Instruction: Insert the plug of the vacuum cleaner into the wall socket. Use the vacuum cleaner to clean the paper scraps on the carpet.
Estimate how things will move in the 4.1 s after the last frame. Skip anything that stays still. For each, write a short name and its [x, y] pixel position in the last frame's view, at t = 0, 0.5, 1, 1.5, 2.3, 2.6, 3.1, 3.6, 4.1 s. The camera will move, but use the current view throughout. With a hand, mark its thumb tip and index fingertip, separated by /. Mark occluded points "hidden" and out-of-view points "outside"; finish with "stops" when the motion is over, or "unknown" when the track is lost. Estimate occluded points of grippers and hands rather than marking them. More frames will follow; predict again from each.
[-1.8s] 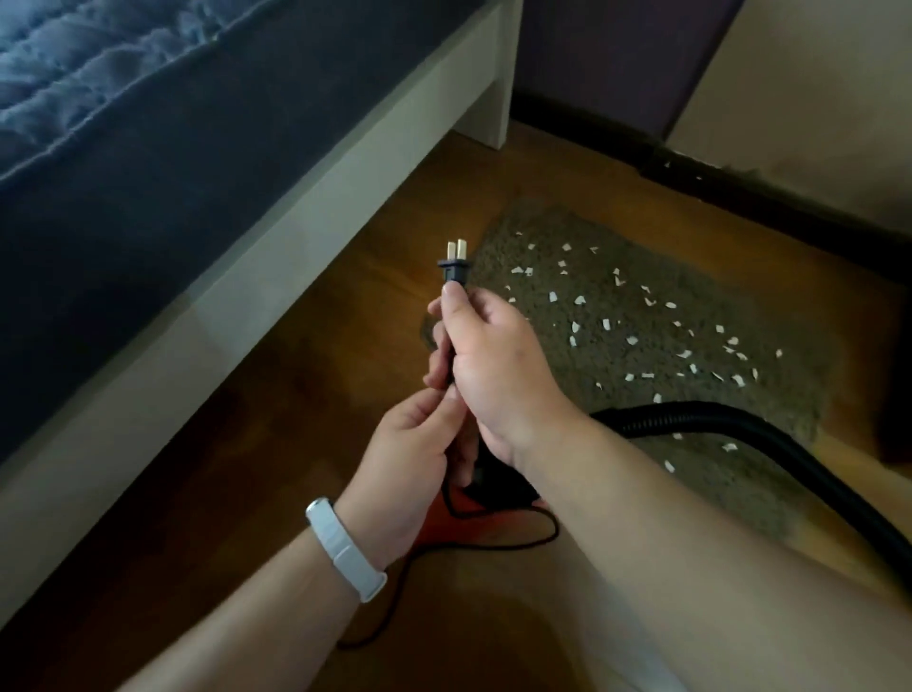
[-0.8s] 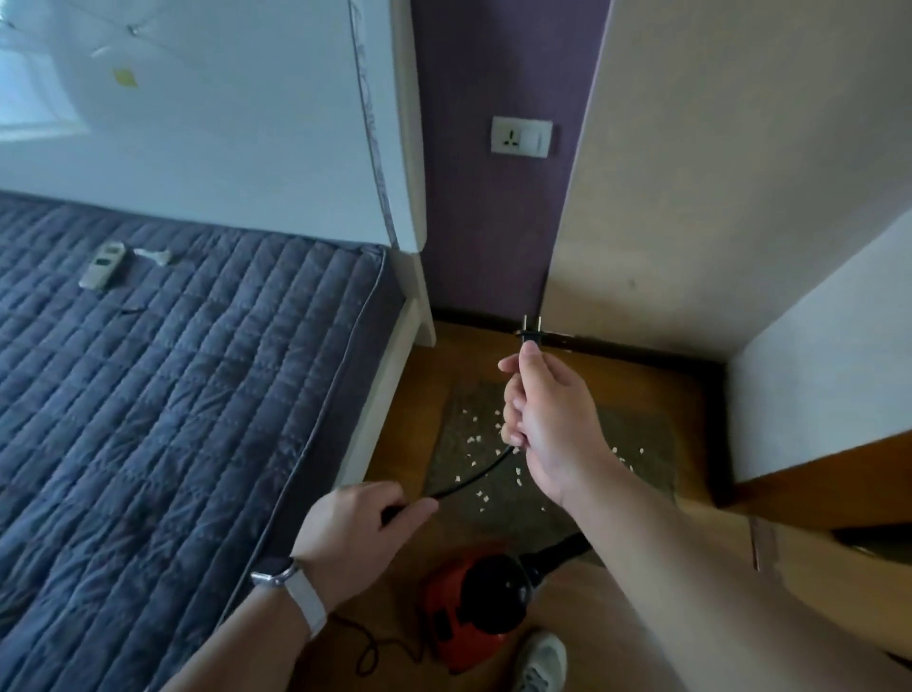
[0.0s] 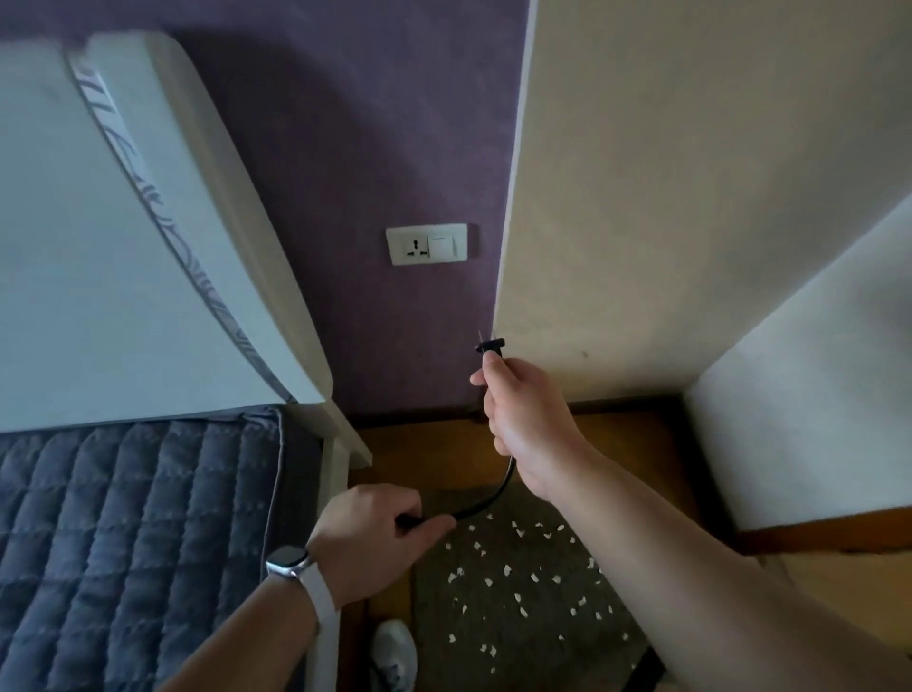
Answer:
black power plug with cord: [490, 347] [426, 262] [417, 262] [414, 254] [418, 256] [418, 256] [418, 256] hidden hidden
left hand: [451, 517]/[410, 537] [375, 373]/[349, 393] [375, 363]/[350, 381] [364, 355]/[348, 376] [399, 399]/[403, 372] [422, 460]/[417, 418] [582, 684]/[545, 618] outside outside
right hand: [491, 351]/[469, 378] [423, 266]/[411, 281] [419, 264]/[407, 280] [419, 253]/[418, 264] [425, 347]/[444, 334] [484, 454]/[495, 423] [687, 660]/[668, 597] outside outside

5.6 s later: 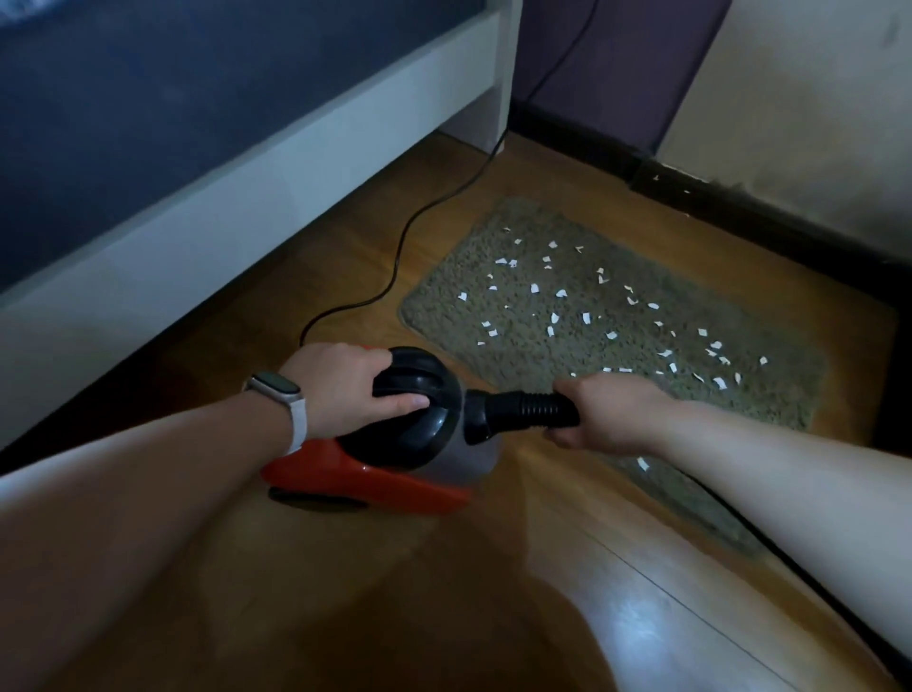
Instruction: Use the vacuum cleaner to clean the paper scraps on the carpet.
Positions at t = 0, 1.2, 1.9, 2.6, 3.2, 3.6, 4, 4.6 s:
red and black vacuum cleaner body: [392, 435] [305, 401] [295, 393] [290, 398] [280, 394] stops
black vacuum hose with floor nozzle: [556, 411] [455, 377] [642, 514] [642, 514] [642, 514] [642, 514] [831, 669] outside
left hand: [424, 398]/[373, 388] [264, 348]/[251, 323] [163, 396]/[153, 366] [181, 381]/[176, 353] [266, 413]/[250, 410] [558, 483]/[556, 466] [816, 613]/[806, 586] outside
right hand: [544, 434]/[566, 409] [399, 387]/[415, 364] [191, 350]/[213, 327] [188, 342]/[221, 329] [306, 367]/[305, 324] [586, 415]/[587, 376] [850, 589]/[848, 552] outside

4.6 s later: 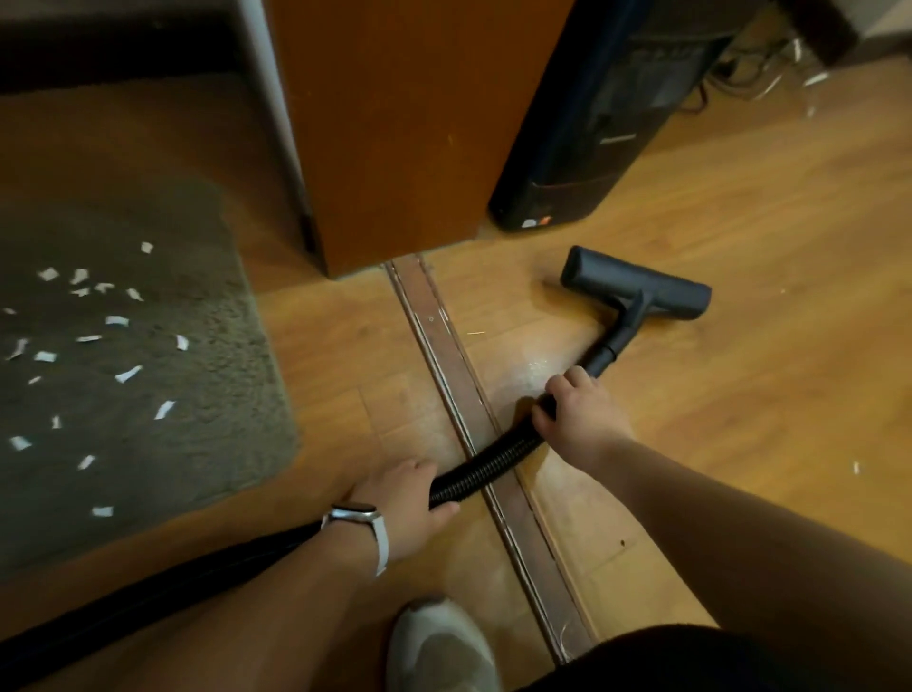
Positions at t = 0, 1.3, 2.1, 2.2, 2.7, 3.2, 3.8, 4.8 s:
black vacuum hose with floor nozzle: [534, 428] [399, 546] [28, 372] outside outside outside outside outside
left hand: [462, 500]/[438, 495] outside/[234, 634] outside outside outside outside outside outside
right hand: [533, 404]/[545, 399] [339, 475]/[356, 444] [69, 440]/[52, 379] [15, 442]/outside outside [19, 290]/[16, 277] outside outside

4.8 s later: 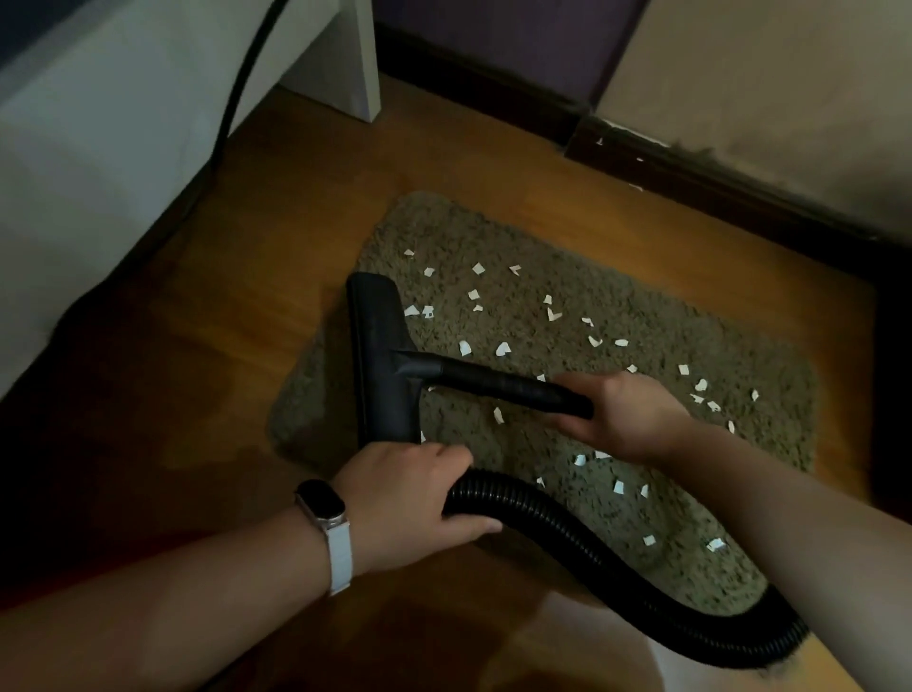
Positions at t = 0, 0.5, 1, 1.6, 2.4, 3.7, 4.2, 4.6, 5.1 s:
black vacuum hose with floor nozzle: [492, 382] [524, 407] [458, 387] [475, 389] [500, 408] [497, 408] [506, 412] [499, 422] [549, 372]
left hand: [505, 517]/[468, 479] [516, 552]/[487, 500] [487, 546]/[456, 498] [449, 503]/[430, 462] [425, 473]/[417, 400] [411, 488]/[402, 405] [438, 497]/[413, 481] [446, 502]/[419, 478] [436, 469]/[409, 444]
right hand: [549, 415]/[551, 388] [576, 439]/[577, 416] [501, 405]/[500, 374] [530, 410]/[532, 389] [557, 428]/[558, 421] [541, 448]/[552, 425] [541, 445]/[548, 429] [540, 451]/[536, 419] [586, 406]/[591, 394]

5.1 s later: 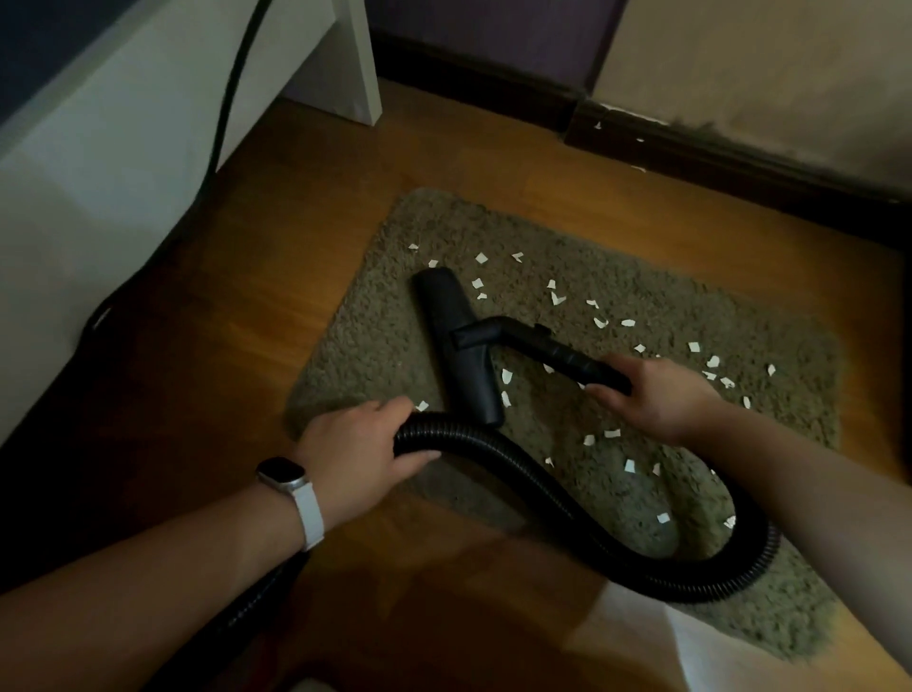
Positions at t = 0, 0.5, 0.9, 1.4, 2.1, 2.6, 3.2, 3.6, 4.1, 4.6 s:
black vacuum hose with floor nozzle: [549, 350] [466, 330] [513, 317] [491, 286] [500, 297] [481, 251] [560, 292] [548, 297] [558, 323] [611, 308]
left hand: [440, 446]/[413, 423] [401, 409]/[369, 379] [395, 378]/[366, 355] [392, 363]/[364, 343] [382, 380]/[351, 362] [382, 379]/[353, 361] [398, 385]/[367, 373] [405, 394]/[375, 376] [420, 398]/[389, 382] [431, 396]/[398, 381]
right hand: [590, 383]/[596, 372] [503, 362]/[514, 351] [547, 357]/[554, 349] [517, 319]/[523, 313] [535, 336]/[541, 324] [510, 284]/[525, 284] [594, 340]/[603, 336] [578, 348]/[585, 342] [596, 368]/[598, 356] [638, 356]/[640, 351]

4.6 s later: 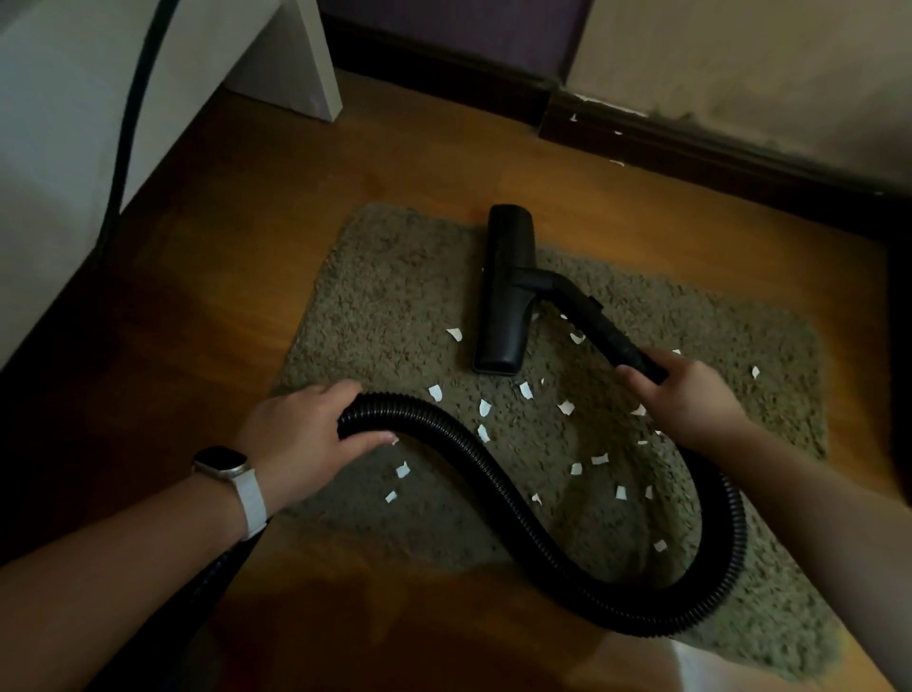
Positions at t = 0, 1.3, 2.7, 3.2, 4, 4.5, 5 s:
black vacuum hose with floor nozzle: [591, 321] [617, 353] [589, 432] [539, 415] [533, 370] [492, 412] [500, 418]
left hand: [397, 429]/[363, 408] [415, 468]/[386, 440] [440, 580]/[422, 522] [430, 613]/[408, 549] [426, 595]/[402, 538] [423, 589]/[401, 531] [412, 578]/[388, 522]
right hand: [622, 368]/[624, 361] [653, 400]/[651, 386] [647, 482]/[638, 452] [584, 456]/[581, 425] [569, 405]/[576, 397] [549, 445]/[546, 419] [559, 450]/[553, 419]

